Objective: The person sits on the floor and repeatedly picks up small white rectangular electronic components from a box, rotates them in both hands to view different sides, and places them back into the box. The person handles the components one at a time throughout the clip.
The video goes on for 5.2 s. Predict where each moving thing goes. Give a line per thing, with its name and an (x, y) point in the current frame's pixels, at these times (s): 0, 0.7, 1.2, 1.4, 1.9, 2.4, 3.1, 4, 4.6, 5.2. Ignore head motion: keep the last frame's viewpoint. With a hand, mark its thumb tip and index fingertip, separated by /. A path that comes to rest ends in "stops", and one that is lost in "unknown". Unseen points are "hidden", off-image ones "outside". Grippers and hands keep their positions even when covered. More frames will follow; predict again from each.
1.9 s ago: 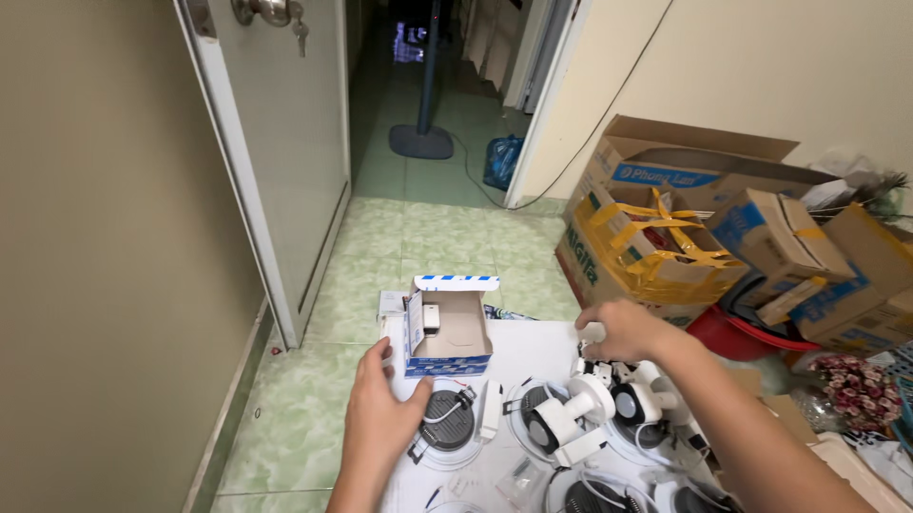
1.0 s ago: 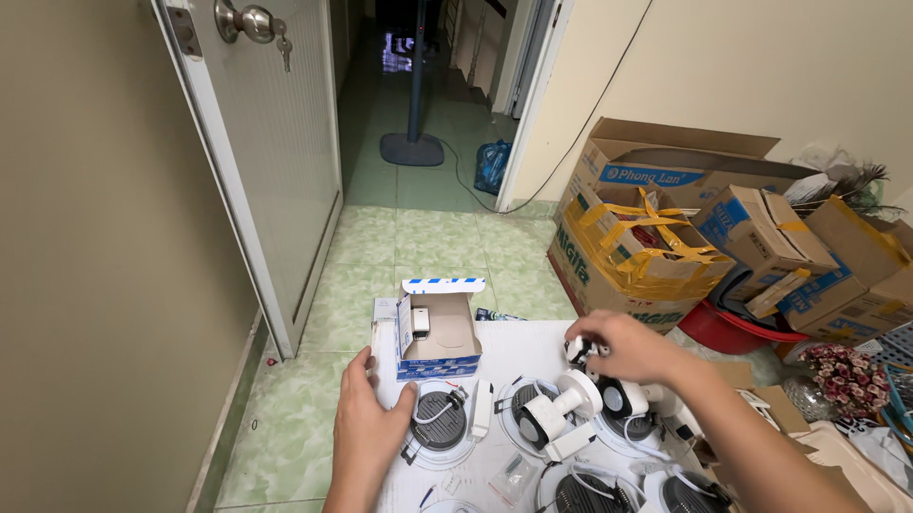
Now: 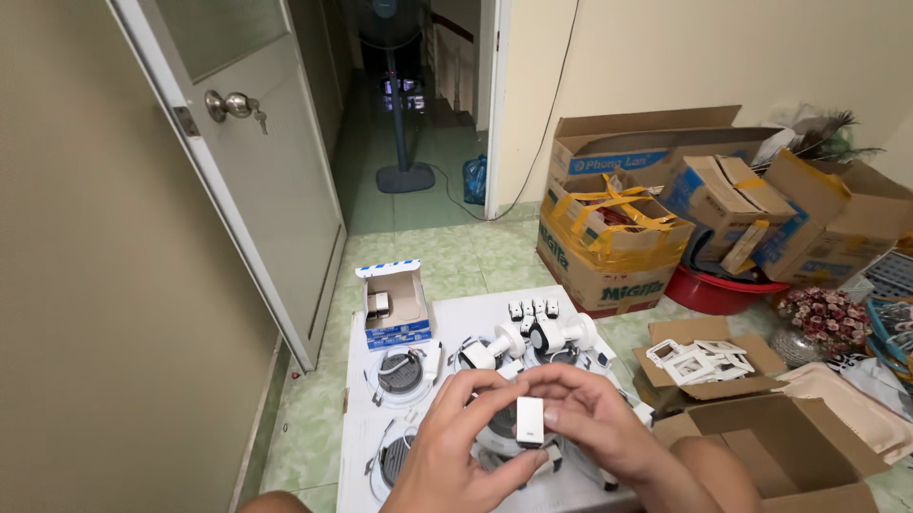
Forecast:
small white and black switch module: (529, 422) (579, 428) (570, 424) (573, 429) (581, 417) (580, 421) (582, 429) (577, 430) (576, 425) (571, 422)
left hand: (542, 454)/(527, 381) (605, 480)/(572, 406) (583, 467)/(565, 401) (592, 474)/(574, 408) (595, 468)/(572, 390) (587, 464)/(583, 406) (599, 480)/(576, 401) (590, 476)/(574, 406) (580, 463)/(570, 402) (584, 463)/(565, 404)
right hand: (540, 416)/(520, 382) (562, 462)/(600, 431) (590, 438)/(565, 400) (584, 441)/(569, 399) (584, 449)/(581, 391) (601, 445)/(577, 394) (595, 448)/(574, 391) (600, 435)/(574, 393) (581, 449)/(571, 397) (598, 451)/(576, 401)

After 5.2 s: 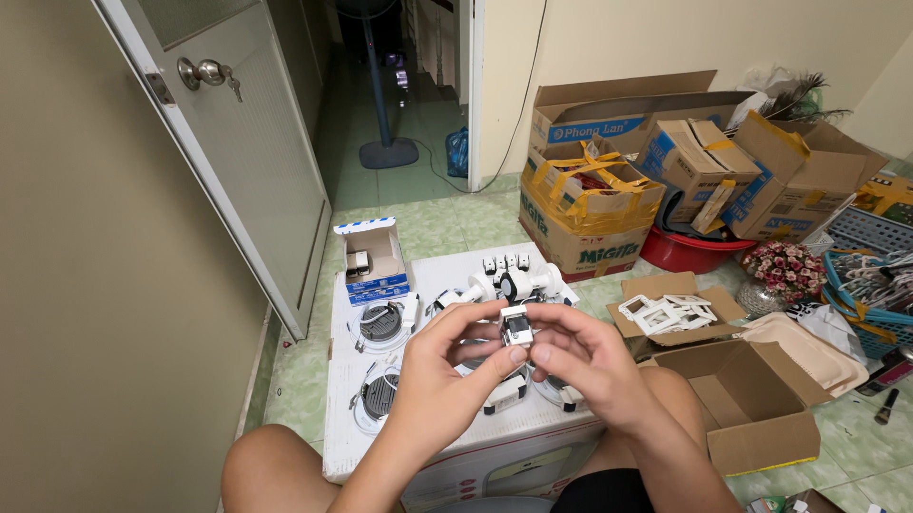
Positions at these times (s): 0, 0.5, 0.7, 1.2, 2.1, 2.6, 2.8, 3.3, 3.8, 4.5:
right hand: (539, 351)/(524, 316) (532, 348)/(525, 322) (530, 354)/(521, 313) (521, 362)/(519, 306) (518, 364)/(520, 315) (517, 370)/(518, 311) (517, 369)/(519, 311) (523, 362)/(522, 312) stops

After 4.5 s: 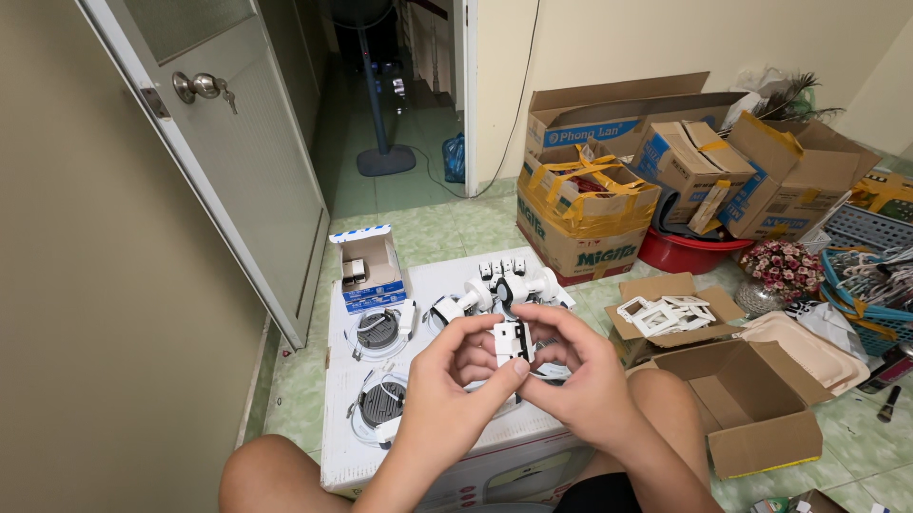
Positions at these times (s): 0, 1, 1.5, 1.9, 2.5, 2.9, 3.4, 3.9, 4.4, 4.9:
small white and black switch module: (512, 343) (521, 341) (521, 341) (520, 343) (509, 357) (515, 346) (490, 351) (421, 288) (361, 271) (359, 270)
left hand: (521, 365)/(506, 322) (506, 357)/(497, 333) (513, 358)/(510, 321) (515, 363)/(506, 327) (496, 345)/(498, 343) (513, 368)/(501, 333) (480, 333)/(481, 338) (422, 304)/(414, 280) (341, 295)/(331, 303) (352, 302)/(339, 289)
right hand: (514, 368)/(516, 311) (511, 373)/(516, 315) (515, 371)/(520, 312) (518, 371)/(514, 319) (509, 384)/(506, 327) (511, 378)/(511, 321) (490, 380)/(491, 325) (429, 311)/(422, 273) (364, 285)/(360, 260) (381, 280)/(373, 271)

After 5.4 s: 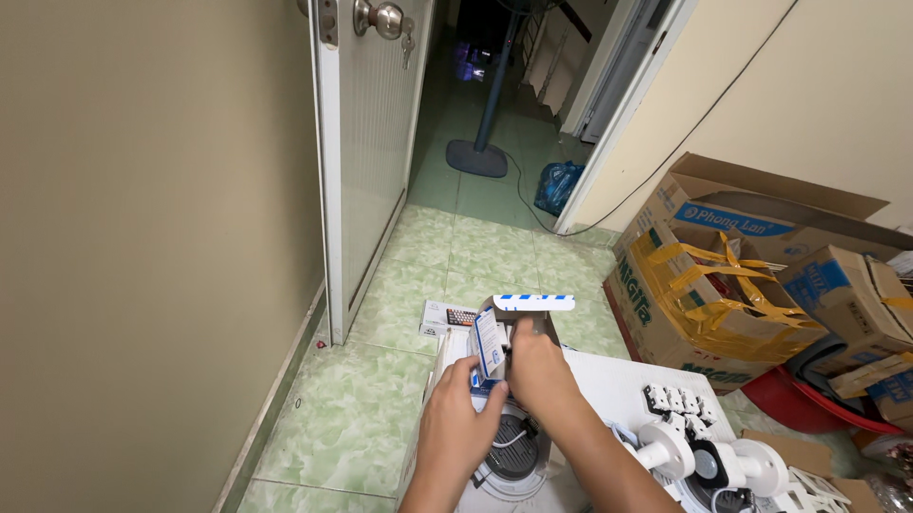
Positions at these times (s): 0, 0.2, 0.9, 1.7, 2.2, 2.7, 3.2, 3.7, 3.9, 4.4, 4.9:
small white and black switch module: (656, 398) (656, 398) (656, 398) (656, 398) (656, 395) (655, 392) (665, 381) outside outside outside outside
left hand: (500, 386)/(481, 362) (494, 378)/(480, 361) (485, 376)/(481, 357) (486, 375)/(484, 349) (491, 378)/(483, 349) (495, 377)/(472, 340) (498, 411)/(468, 368) outside outside outside outside
right hand: (520, 374)/(522, 344) (525, 364)/(519, 342) (522, 363)/(523, 365) (561, 339)/(586, 345) (576, 336)/(573, 338) (666, 416)/(640, 379) (673, 374)/(661, 375) (768, 512)/outside outside outside outside

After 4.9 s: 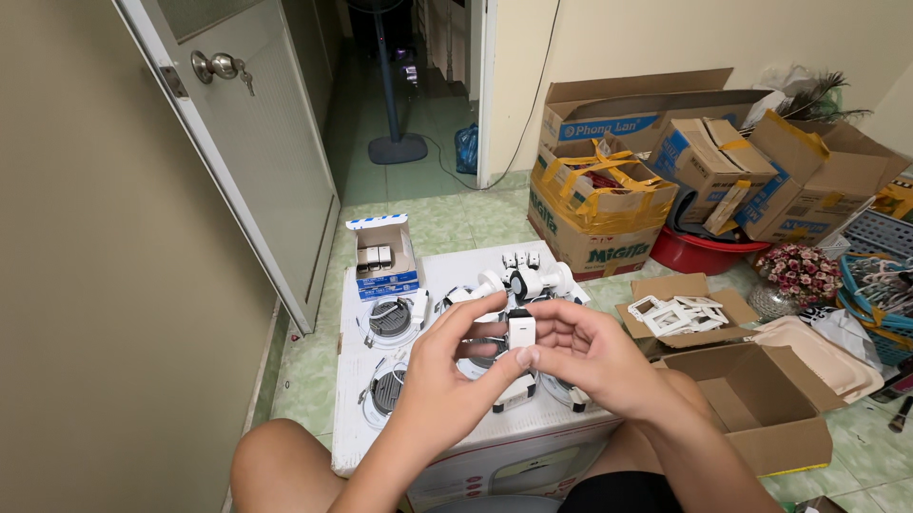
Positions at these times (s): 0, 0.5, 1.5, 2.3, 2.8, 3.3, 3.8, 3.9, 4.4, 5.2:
left hand: (531, 352)/(511, 298) (524, 355)/(516, 311) (526, 354)/(516, 310) (527, 356)/(519, 310) (527, 346)/(520, 310) (528, 348)/(518, 308) (513, 340)/(503, 293) (520, 340)/(509, 297) (531, 354)/(526, 303) (516, 348)/(507, 306)

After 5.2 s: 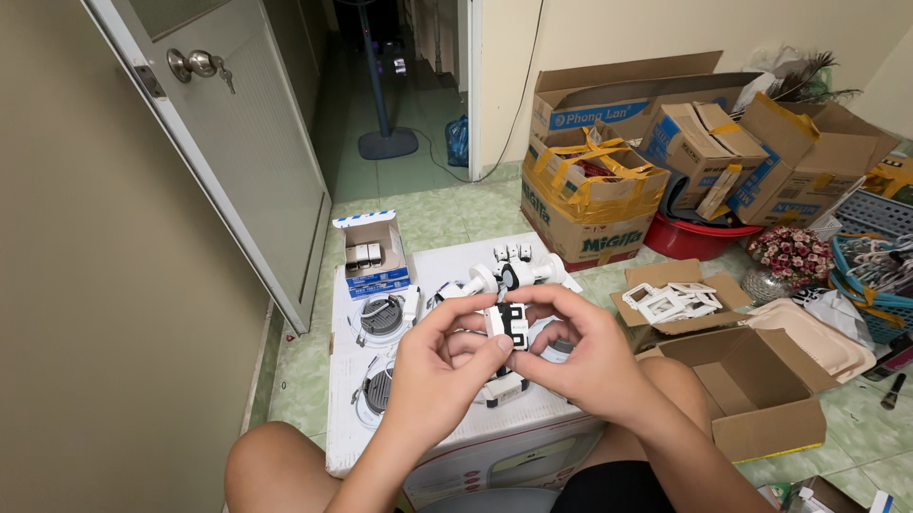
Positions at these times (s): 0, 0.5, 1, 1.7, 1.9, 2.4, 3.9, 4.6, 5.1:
left hand: (505, 344)/(495, 302) (503, 337)/(504, 301) (525, 356)/(502, 302) (514, 348)/(500, 305) (512, 345)/(499, 305) (503, 343)/(497, 305) (492, 322)/(498, 329) (507, 344)/(499, 321) (491, 317)/(496, 328)

